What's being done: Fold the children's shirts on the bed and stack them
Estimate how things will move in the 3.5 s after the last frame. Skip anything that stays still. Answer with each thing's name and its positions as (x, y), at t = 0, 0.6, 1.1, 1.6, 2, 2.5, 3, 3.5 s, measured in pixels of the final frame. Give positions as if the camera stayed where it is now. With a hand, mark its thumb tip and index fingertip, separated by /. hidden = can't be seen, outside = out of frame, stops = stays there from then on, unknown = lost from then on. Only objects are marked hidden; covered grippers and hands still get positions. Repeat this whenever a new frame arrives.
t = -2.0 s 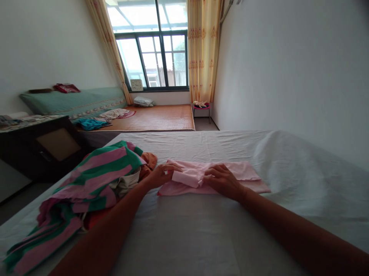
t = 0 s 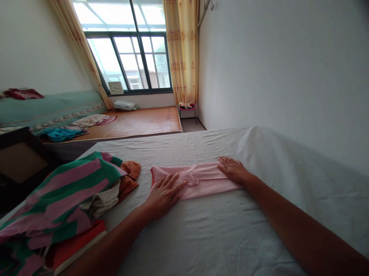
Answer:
light pink shirt: (202, 180) (202, 180) (196, 182) (180, 187) (162, 193) (166, 190) (174, 186) (176, 184)
left hand: (181, 196)/(186, 183) (165, 181)/(161, 171) (161, 181)/(162, 171) (151, 170)/(155, 167) (147, 166)/(153, 166) (157, 182)/(162, 169) (170, 191)/(162, 175) (168, 192)/(163, 174)
right hand: (219, 166)/(217, 159) (206, 176)/(203, 166) (231, 170)/(238, 168) unknown

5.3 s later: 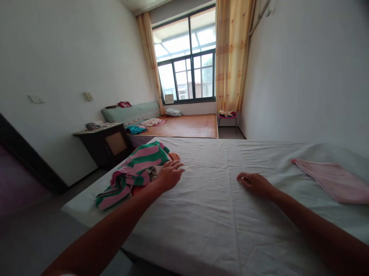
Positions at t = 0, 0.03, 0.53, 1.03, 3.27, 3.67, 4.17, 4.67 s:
green and pink striped shirt: (137, 169) (137, 169) (141, 160) (136, 166) hidden (214, 175) (207, 190) (236, 183)
left hand: (180, 172)/(185, 171) (176, 171)/(181, 169) (155, 141)/(153, 148) (158, 142)/(154, 146) (172, 135)/(175, 128) (193, 140)/(198, 143) (193, 180)/(195, 176) (196, 168)/(198, 167)

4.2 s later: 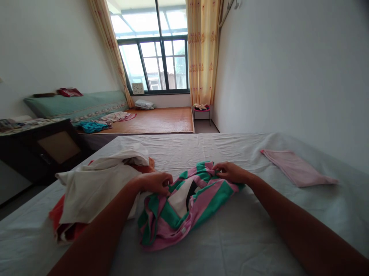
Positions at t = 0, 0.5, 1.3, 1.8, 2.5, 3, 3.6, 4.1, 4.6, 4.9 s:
green and pink striped shirt: (186, 202) (217, 192) (208, 189) (211, 184) (195, 154) (200, 120) (206, 188) stops
left hand: (168, 196)/(171, 188) (171, 179)/(174, 177) (165, 170)/(165, 157) (206, 231)/(220, 218) (161, 148)/(158, 152) (159, 97)/(156, 97) (167, 202)/(173, 200) (181, 170)/(179, 161) (176, 166)/(172, 159) (174, 165)/(170, 158)
right hand: (217, 177)/(212, 172) (267, 145)/(264, 144) (227, 160)/(229, 158) (244, 156)/(247, 155) (272, 129)/(263, 127) (265, 96)/(268, 96) (263, 186)/(264, 190) (222, 169)/(219, 160) (203, 165)/(198, 159) (217, 153)/(217, 148)

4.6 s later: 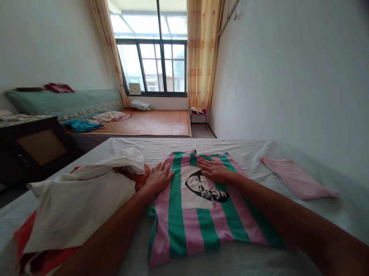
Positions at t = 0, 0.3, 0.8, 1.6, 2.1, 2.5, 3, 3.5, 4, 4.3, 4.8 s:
green and pink striped shirt: (205, 199) (205, 199) (205, 199) (209, 195) (206, 177) (208, 176) (206, 177) (204, 178) (204, 176) (202, 180) (202, 179)
left hand: (174, 173)/(169, 165) (172, 172)/(167, 164) (174, 176)/(175, 169) (168, 245)/(178, 247) (168, 174)/(167, 172) (170, 187)/(171, 172) (166, 192)/(176, 188) (170, 185)/(174, 184) (167, 173)/(168, 175) (166, 168)/(165, 169) (172, 171)/(171, 162)
right hand: (203, 173)/(197, 165) (217, 160)/(216, 154) (227, 203)/(216, 188) (264, 235)/(257, 237) (247, 172)/(244, 170) (249, 167)/(248, 161) (246, 176)/(243, 171) (230, 184)/(222, 176) (193, 192)/(185, 184) (197, 166)/(198, 170) (192, 162)/(193, 167)

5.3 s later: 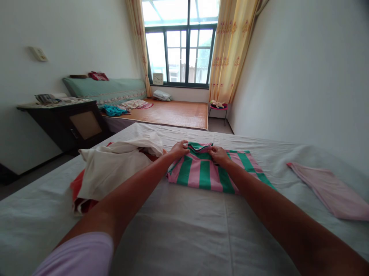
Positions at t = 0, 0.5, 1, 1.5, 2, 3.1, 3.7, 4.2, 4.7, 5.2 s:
green and pink striped shirt: (216, 169) (218, 170) (218, 169) (221, 168) (218, 170) (222, 170) (219, 170) (224, 186) stops
left hand: (189, 152)/(189, 143) (178, 161)/(185, 161) (185, 168)/(191, 162) (193, 174)/(197, 166) (182, 167)/(183, 157) (193, 177)/(198, 171) (181, 184)/(200, 180) (192, 202)/(205, 194) (201, 192)/(206, 177) (201, 163)/(203, 159)
right hand: (207, 150)/(207, 152) (218, 165)/(209, 167) (208, 169)/(205, 166) (206, 175)/(200, 167) (227, 168)/(229, 168) (255, 177)/(258, 175) (274, 202)/(253, 187) (275, 204)/(258, 191) (248, 170)/(245, 161) (239, 179)/(231, 168)

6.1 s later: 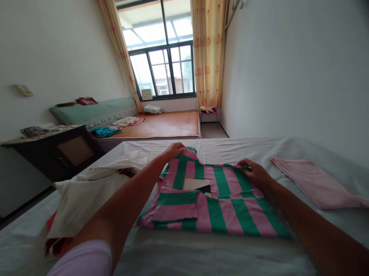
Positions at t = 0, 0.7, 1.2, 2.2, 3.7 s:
green and pink striped shirt: (210, 195) (213, 208) (211, 207) (214, 208) (217, 206)
left hand: (186, 151)/(185, 151) (166, 203)/(168, 201) (172, 179)/(173, 185) (191, 191)/(197, 190) (189, 208)/(197, 201)
right hand: (241, 169)/(239, 167) (263, 193)/(256, 191) (231, 190)/(230, 192) (222, 194)/(224, 198) (260, 201)/(262, 196)

